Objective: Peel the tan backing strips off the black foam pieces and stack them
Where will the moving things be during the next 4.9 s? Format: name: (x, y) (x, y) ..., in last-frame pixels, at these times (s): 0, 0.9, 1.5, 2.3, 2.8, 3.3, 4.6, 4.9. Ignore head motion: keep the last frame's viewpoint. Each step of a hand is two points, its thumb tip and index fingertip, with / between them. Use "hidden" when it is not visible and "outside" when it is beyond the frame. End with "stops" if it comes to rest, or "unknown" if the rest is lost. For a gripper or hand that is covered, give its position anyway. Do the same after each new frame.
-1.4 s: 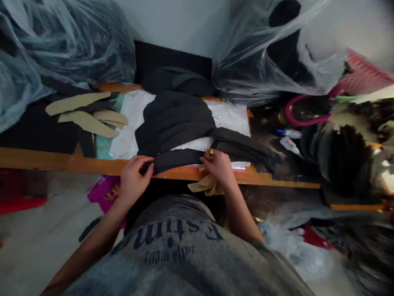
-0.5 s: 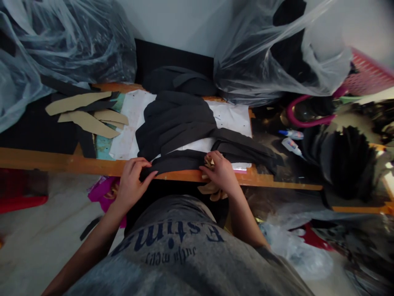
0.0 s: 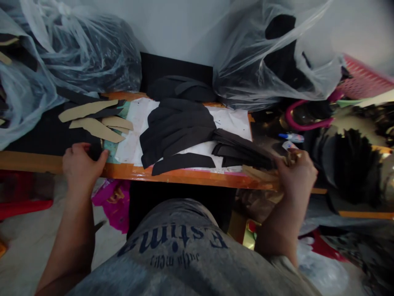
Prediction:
bunch of tan backing strips: (271, 173) (203, 194) (200, 205) (229, 196) (213, 194) (216, 180) (217, 187) (219, 187)
black foam strip: (94, 148) (170, 167) (172, 184) (182, 183) (187, 182) (186, 161) stops
left hand: (105, 150)/(92, 146) (135, 178)/(148, 174) (177, 189)/(193, 181) unknown
right hand: (275, 156)/(286, 151) (206, 157)/(204, 164) (185, 192)/(194, 190) (217, 173)/(218, 171) (204, 177)/(206, 180) (208, 160)/(213, 161) (204, 168)/(211, 159) (206, 166)/(210, 158)

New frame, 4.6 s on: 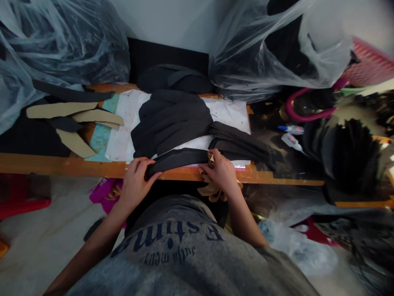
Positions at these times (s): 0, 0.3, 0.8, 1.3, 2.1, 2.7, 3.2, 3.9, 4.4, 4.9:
bunch of tan backing strips: (214, 183) (216, 183) (267, 176) (237, 178) (190, 190) (187, 207) (224, 190) (219, 177) (212, 178) (211, 178)
black foam strip: (179, 160) (181, 160) (243, 139) stops
black foam strip with tan backing: (75, 143) (75, 143) (77, 145) (81, 129) (114, 152) (170, 193) (100, 168) (181, 160) (181, 157) (182, 156)
left hand: (159, 172)/(155, 163) (158, 173)/(157, 170) (96, 151)/(79, 141) (89, 160)/(96, 148) (119, 164)/(131, 154) (163, 185)/(173, 185) (102, 154)/(90, 141) (163, 167)/(158, 156) (157, 158)/(153, 156) (158, 158)/(156, 157)
right hand: (201, 164)/(207, 154) (202, 161)/(207, 153) (272, 150)/(279, 148) (229, 154)/(230, 150) (173, 182)/(174, 171) (179, 190)/(186, 183) (215, 164)/(217, 161) (214, 153)/(216, 154) (206, 155)/(210, 157) (207, 155)/(211, 157)

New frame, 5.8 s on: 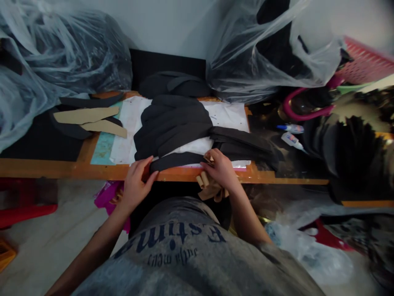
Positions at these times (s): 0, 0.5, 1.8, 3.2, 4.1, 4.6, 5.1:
bunch of tan backing strips: (211, 183) (267, 180) (194, 207) (208, 178) (220, 186) (213, 186) (212, 187)
black foam strip with tan backing: (179, 160) (244, 139) stops
black foam strip with tan backing: (105, 127) (110, 128) (171, 199) (157, 171) (182, 162) (179, 161) (179, 161)
curved black piece: (179, 161) (244, 140) hidden hidden hidden hidden hidden
left hand: (153, 171)/(150, 158) (109, 133)/(115, 124) (175, 188)/(189, 183) unknown
right hand: (204, 163)/(205, 157) (270, 151)/(277, 145) (185, 194)/(192, 185) (181, 158)/(186, 141) (206, 165)/(217, 171) (204, 163)/(204, 144) (203, 162)/(204, 143)

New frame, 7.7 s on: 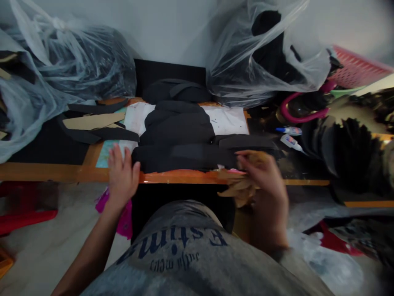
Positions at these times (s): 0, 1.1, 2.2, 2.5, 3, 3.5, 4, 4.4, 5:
bunch of tan backing strips: (243, 183) (204, 200) (230, 195) (215, 197) (227, 186) (218, 185) (216, 186) stops
black foam strip with tan backing: (206, 154) (241, 141) stops
black foam strip: (116, 134) (173, 180) (157, 174) (192, 183) (194, 163) (188, 161) stops
left hand: (140, 163)/(129, 145) (178, 184)/(191, 173) (160, 160)/(167, 156) (190, 180)/(197, 156) (175, 171)/(171, 156) (163, 164)/(162, 160) (162, 164)/(162, 162) (164, 166)/(163, 161) (167, 168)/(151, 156)
right hand: (236, 158)/(232, 155) (189, 188)/(195, 186) (218, 175)/(217, 168) (204, 178)/(207, 181) (222, 161)/(224, 161) (213, 162)/(218, 162) (212, 162)/(216, 163) stops

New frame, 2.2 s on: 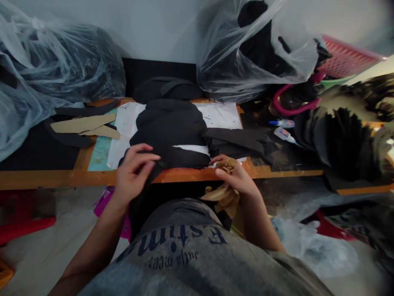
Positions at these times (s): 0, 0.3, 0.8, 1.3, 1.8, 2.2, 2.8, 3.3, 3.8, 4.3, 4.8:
bunch of tan backing strips: (224, 191) (209, 194) (221, 182) (213, 182) (211, 183) (208, 183) (209, 183) (210, 185) (211, 192) (219, 191) (269, 165)
black foam strip: (151, 174) (185, 182) (187, 161) (182, 159) (182, 160) (182, 160) (179, 160) (181, 162) (190, 164) (191, 163) (237, 139)
left hand: (152, 160)/(158, 156) (184, 178)/(189, 154) (169, 170)/(165, 156) (157, 164)/(156, 160) (156, 164)/(156, 162) (159, 166)/(157, 161) (162, 167)/(145, 156) (155, 168)/(150, 157) (183, 170)/(189, 160) (183, 171)/(201, 167) (113, 138)/(111, 129)
right hand: (212, 172)/(211, 165) (198, 176)/(201, 179) (215, 157)/(218, 157) (207, 159)/(212, 159) (206, 159)/(211, 160) (206, 159)/(210, 163) (206, 160)/(211, 163) (208, 164)/(213, 167) (208, 172)/(213, 174) (208, 174)/(212, 168) (265, 143)/(271, 140)

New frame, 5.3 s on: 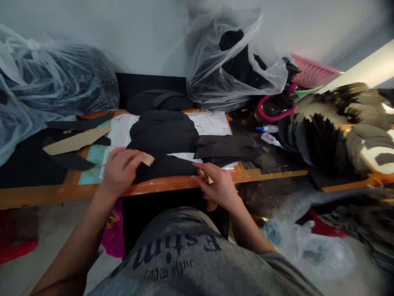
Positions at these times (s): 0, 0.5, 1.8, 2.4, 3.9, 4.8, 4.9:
bunch of tan backing strips: (208, 187) (200, 206) (214, 195) (205, 192) stops
black foam strip with tan backing: (139, 157) (168, 181) (163, 178) (169, 167) (169, 167) (169, 171) (170, 172)
left hand: (133, 161)/(143, 155) (180, 195)/(195, 192) (135, 174)/(131, 173) (142, 169)/(139, 170) (142, 173)/(140, 173) (147, 181)/(139, 187) (146, 185)/(141, 190)
right hand: (195, 176)/(193, 168) (188, 199)/(198, 200) (202, 183)/(206, 178) (194, 166)/(205, 173) (195, 167)/(203, 173) (195, 170)/(202, 176) (196, 170)/(204, 177)

